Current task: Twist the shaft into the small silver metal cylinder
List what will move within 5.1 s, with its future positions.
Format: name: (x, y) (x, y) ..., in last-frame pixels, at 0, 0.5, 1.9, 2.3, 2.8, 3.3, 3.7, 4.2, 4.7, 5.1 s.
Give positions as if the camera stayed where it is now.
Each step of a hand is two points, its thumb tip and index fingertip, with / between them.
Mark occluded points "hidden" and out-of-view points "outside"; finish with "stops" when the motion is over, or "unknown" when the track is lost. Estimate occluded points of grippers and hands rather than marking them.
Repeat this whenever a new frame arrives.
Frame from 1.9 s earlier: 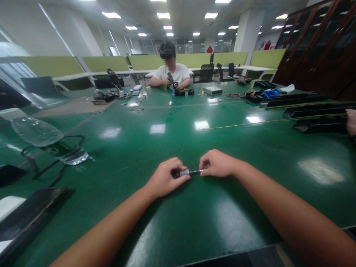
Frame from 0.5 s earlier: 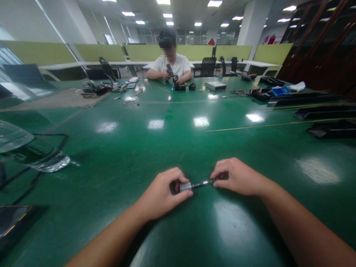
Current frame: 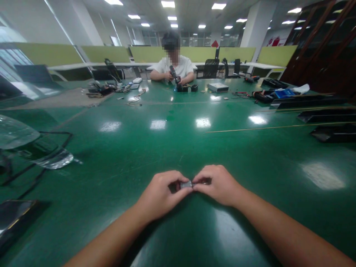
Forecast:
right hand: (193, 189)/(192, 186) (197, 188)/(194, 186) (207, 187)/(202, 186) (218, 184)/(213, 182) (214, 187)/(210, 184) (195, 187)/(193, 184) (197, 188)/(194, 185) (198, 188)/(195, 185) (201, 187)/(198, 185) (207, 186)/(204, 185)

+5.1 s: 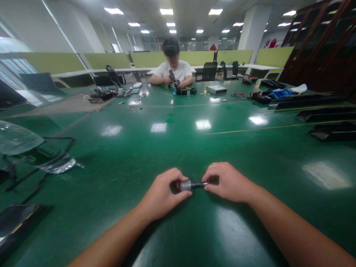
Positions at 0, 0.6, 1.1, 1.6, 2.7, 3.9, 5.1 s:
right hand: (206, 188)/(203, 186) (210, 186)/(206, 185) (214, 186)/(210, 184) (196, 188)/(194, 185) (201, 188)/(198, 186) (218, 182)/(214, 181) (197, 188)/(194, 185)

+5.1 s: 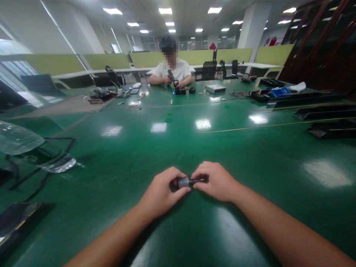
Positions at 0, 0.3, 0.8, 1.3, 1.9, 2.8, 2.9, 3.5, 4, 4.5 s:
right hand: (195, 186)/(192, 183) (195, 187)/(191, 183) (195, 186)/(192, 184) (197, 186)/(193, 184) (199, 186)/(195, 184) (206, 185)/(203, 183) (207, 185)/(204, 183) (212, 185)/(207, 183) (216, 183)/(212, 181) (193, 187)/(190, 184)

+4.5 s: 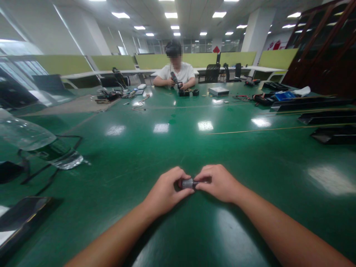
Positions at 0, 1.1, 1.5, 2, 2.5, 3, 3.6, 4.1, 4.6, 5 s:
right hand: (196, 187)/(193, 185) (198, 188)/(195, 185) (199, 187)/(196, 185) (201, 187)/(198, 185) (205, 187)/(202, 185) (209, 186)/(205, 185) (202, 187)/(200, 184) (198, 186)/(195, 183) stops

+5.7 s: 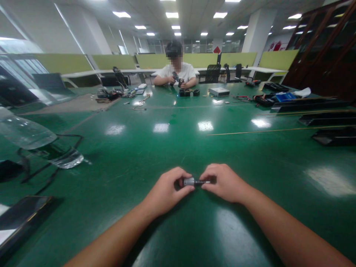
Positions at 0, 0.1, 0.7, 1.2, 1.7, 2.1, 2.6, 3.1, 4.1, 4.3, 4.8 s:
right hand: (204, 186)/(200, 184) (204, 186)/(200, 184) (210, 187)/(207, 185) (214, 186)/(211, 184) (204, 187)/(201, 185) (199, 186)/(196, 183) (200, 186)/(197, 184) (202, 186)/(200, 184) (207, 186)/(204, 185) (209, 186)/(206, 185) (213, 186)/(209, 185)

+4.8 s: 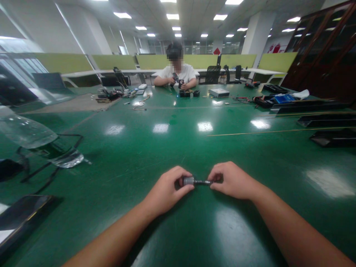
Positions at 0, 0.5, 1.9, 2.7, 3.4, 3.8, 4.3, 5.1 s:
right hand: (213, 186)/(209, 185) (218, 185)/(214, 184) (200, 186)/(197, 185) (204, 187)/(202, 186) (209, 187)/(205, 186) (213, 186)/(209, 186) (220, 184)/(216, 184) (199, 186)/(197, 185)

